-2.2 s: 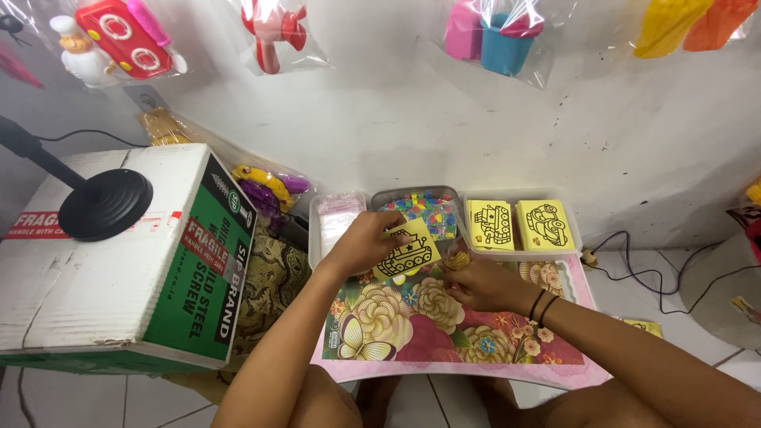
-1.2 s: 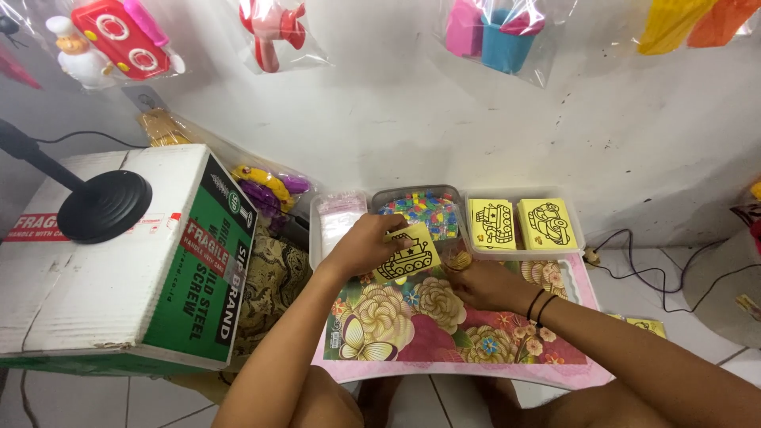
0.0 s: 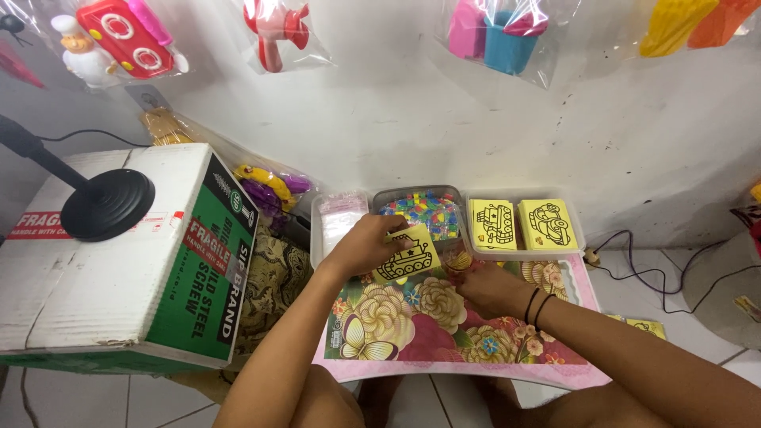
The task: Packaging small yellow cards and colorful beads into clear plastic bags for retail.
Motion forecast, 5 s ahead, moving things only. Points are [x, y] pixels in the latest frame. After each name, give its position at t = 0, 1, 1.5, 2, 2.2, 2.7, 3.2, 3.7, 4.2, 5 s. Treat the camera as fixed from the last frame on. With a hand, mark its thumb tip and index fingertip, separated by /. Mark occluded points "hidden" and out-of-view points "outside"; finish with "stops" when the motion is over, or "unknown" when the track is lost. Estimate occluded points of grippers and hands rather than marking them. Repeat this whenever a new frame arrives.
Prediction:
yellow tank card in clear plastic bag: [407, 256] [405, 256] [406, 255] [406, 255] [406, 255] [406, 255] [407, 256] [407, 258] [417, 265] [423, 271]
thin wooden stick: hidden hidden hidden hidden hidden hidden hidden [480, 239] [467, 243] [471, 253]
left hand: [406, 244]/[405, 234] [408, 246]/[405, 236] [407, 244]/[406, 236] [408, 246]/[407, 235] [408, 245]/[407, 235] [407, 245]/[406, 237] [408, 246]/[407, 239] [407, 247]/[408, 242] [416, 254]/[416, 244] [433, 272]/[430, 247]
right hand: [475, 300]/[472, 293] [468, 303]/[466, 300] [469, 299]/[466, 301] [475, 300]/[479, 296] [486, 297]/[489, 295] [469, 306]/[469, 303] [466, 301]/[462, 301] [482, 244]/[473, 237] [479, 245]/[472, 237] [467, 263]/[466, 258]

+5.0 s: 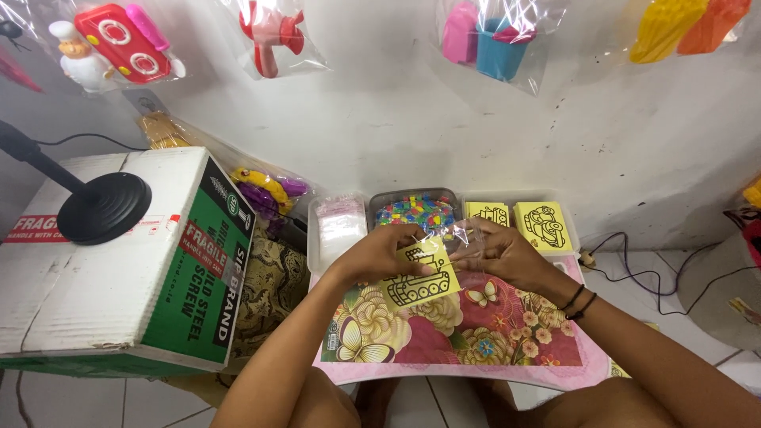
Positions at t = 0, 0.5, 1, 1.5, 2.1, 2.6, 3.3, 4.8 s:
right hand: [463, 266]/[462, 261] [461, 262]/[458, 252] [463, 257]/[463, 252] [458, 263]/[457, 255] [460, 256]/[453, 253] [459, 263]/[458, 267] [458, 275]/[449, 272] [454, 279]/[443, 277]

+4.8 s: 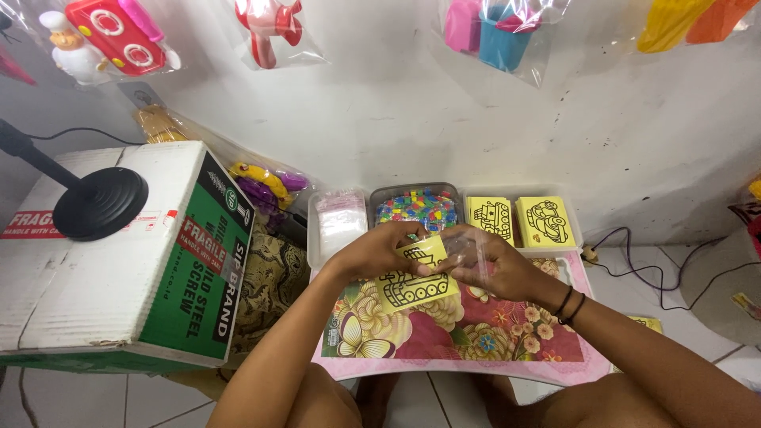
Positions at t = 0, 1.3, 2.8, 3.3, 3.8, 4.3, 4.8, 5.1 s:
yellow tank card in clear plastic bag: [419, 275] [378, 272] [340, 281] [342, 281] [356, 282] [391, 278] [421, 272] [440, 274]
small packet of colorful beads: hidden hidden hidden [431, 224] [428, 242] [438, 264] [448, 256] [458, 258]
left hand: [426, 272]/[427, 248] [385, 274]/[388, 246] [351, 278]/[355, 255] [352, 278]/[357, 256] [367, 281]/[371, 260] [399, 282]/[403, 256] [429, 266]/[426, 250] [446, 265]/[442, 254]
right hand: [455, 275]/[444, 273] [458, 244]/[444, 217] [426, 257]/[427, 250] [434, 229]/[433, 226] [444, 242]/[436, 235] [454, 257]/[452, 251] [461, 253]/[464, 233] [471, 252]/[477, 227]

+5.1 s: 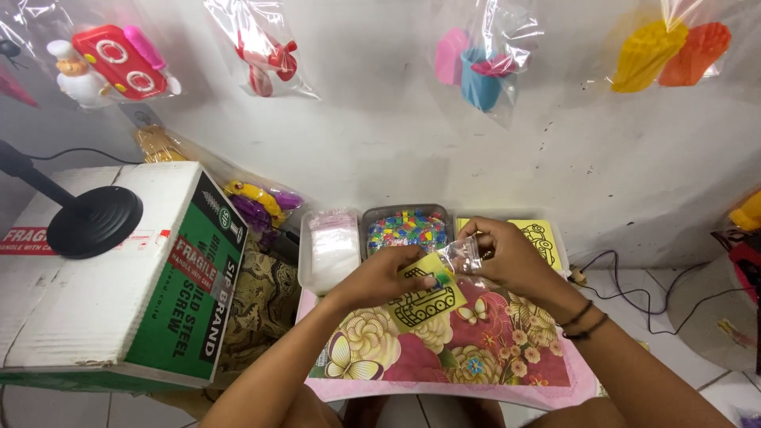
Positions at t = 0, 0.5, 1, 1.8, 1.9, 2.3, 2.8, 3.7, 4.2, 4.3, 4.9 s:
yellow tank card in clear plastic bag: [424, 292] [434, 289] [438, 278] [448, 282] [440, 282] [429, 283] [434, 288] [432, 285] [435, 256] [426, 248] [418, 249]
small packet of colorful beads: [442, 277] [449, 273] [447, 262] [448, 264] [442, 263] [435, 268] [430, 279] [424, 280] [420, 270] [418, 263] [412, 271]
left hand: [430, 284]/[427, 273] [439, 278]/[436, 270] [433, 282]/[440, 251] [446, 275]/[454, 249] [442, 272]/[447, 246] [432, 273]/[438, 250] [432, 276]/[436, 252] [435, 280]/[437, 250] [432, 251]/[429, 230] [425, 240]/[420, 222] [430, 246]/[415, 224]
right hand: [454, 271]/[461, 247] [458, 265]/[465, 230] [472, 256]/[466, 249] [459, 264]/[463, 261] [458, 266]/[461, 262] [452, 265]/[452, 264] [447, 260]/[453, 262] [447, 263]/[450, 256] [497, 199]/[463, 219] [472, 221]/[452, 228] [453, 258]/[445, 258]

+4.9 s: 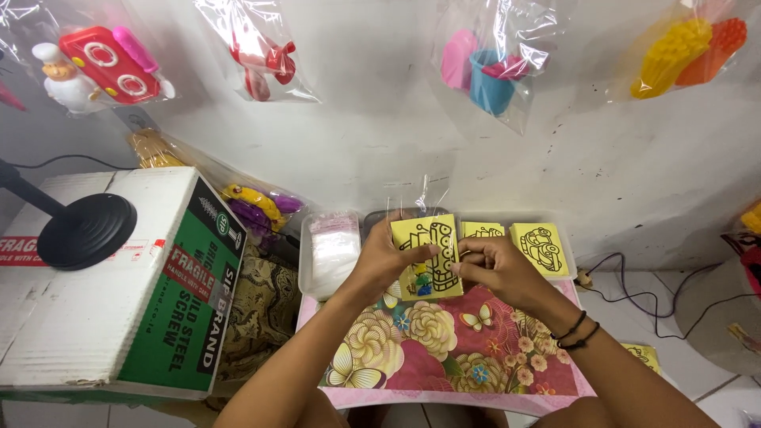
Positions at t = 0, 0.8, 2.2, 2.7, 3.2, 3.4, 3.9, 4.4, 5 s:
yellow tank card in clear plastic bag: [427, 257] [423, 258] [446, 255] [441, 254] [437, 255] [436, 256] [438, 255] stops
small packet of colorful beads: [421, 279] [420, 280] [439, 273] [434, 272] [432, 273] [431, 274] [434, 274] [434, 272] [435, 266]
left hand: [440, 255]/[424, 231] [443, 257]/[423, 234] [419, 232]/[425, 232] [421, 242]/[425, 226] [418, 243]/[421, 226] [416, 243]/[419, 227] [418, 244]/[416, 223] [419, 244]/[417, 227] [407, 226]/[407, 227]
right hand: [463, 266]/[455, 266] [450, 277]/[443, 257] [479, 239]/[472, 234] [475, 247]/[465, 240] [472, 252]/[465, 244] [470, 252]/[464, 244] [474, 252]/[467, 243] [474, 249]/[465, 243] [476, 249]/[473, 220]

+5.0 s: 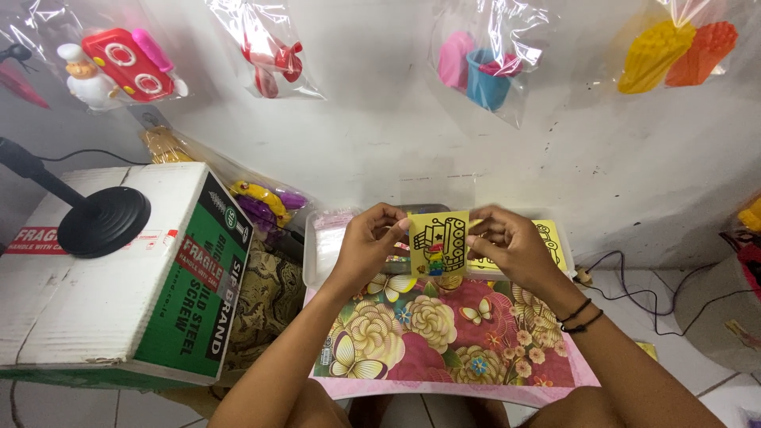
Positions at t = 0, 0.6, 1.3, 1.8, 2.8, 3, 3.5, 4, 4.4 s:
yellow tank card in clear plastic bag: [439, 245] [438, 251] [440, 248] [437, 264] [437, 278] [438, 276] [440, 285] [446, 282] [448, 277]
small packet of colorful beads: [434, 259] [435, 266] [435, 260] [433, 278] [435, 293] stops
left hand: [407, 220]/[407, 222] [408, 223]/[404, 210] [407, 222]/[412, 217] [413, 229]/[410, 237] [415, 251]/[423, 239] [418, 249]/[422, 239] [425, 258]/[431, 252] [431, 267]/[439, 224] [434, 282]/[448, 233]
right hand: [474, 242]/[471, 215] [475, 243]/[470, 197] [472, 241]/[464, 216] [474, 238]/[466, 238] [475, 251]/[463, 250] [474, 250]/[466, 245] [447, 260]/[439, 258] [452, 253]/[448, 252] [457, 248]/[452, 247]

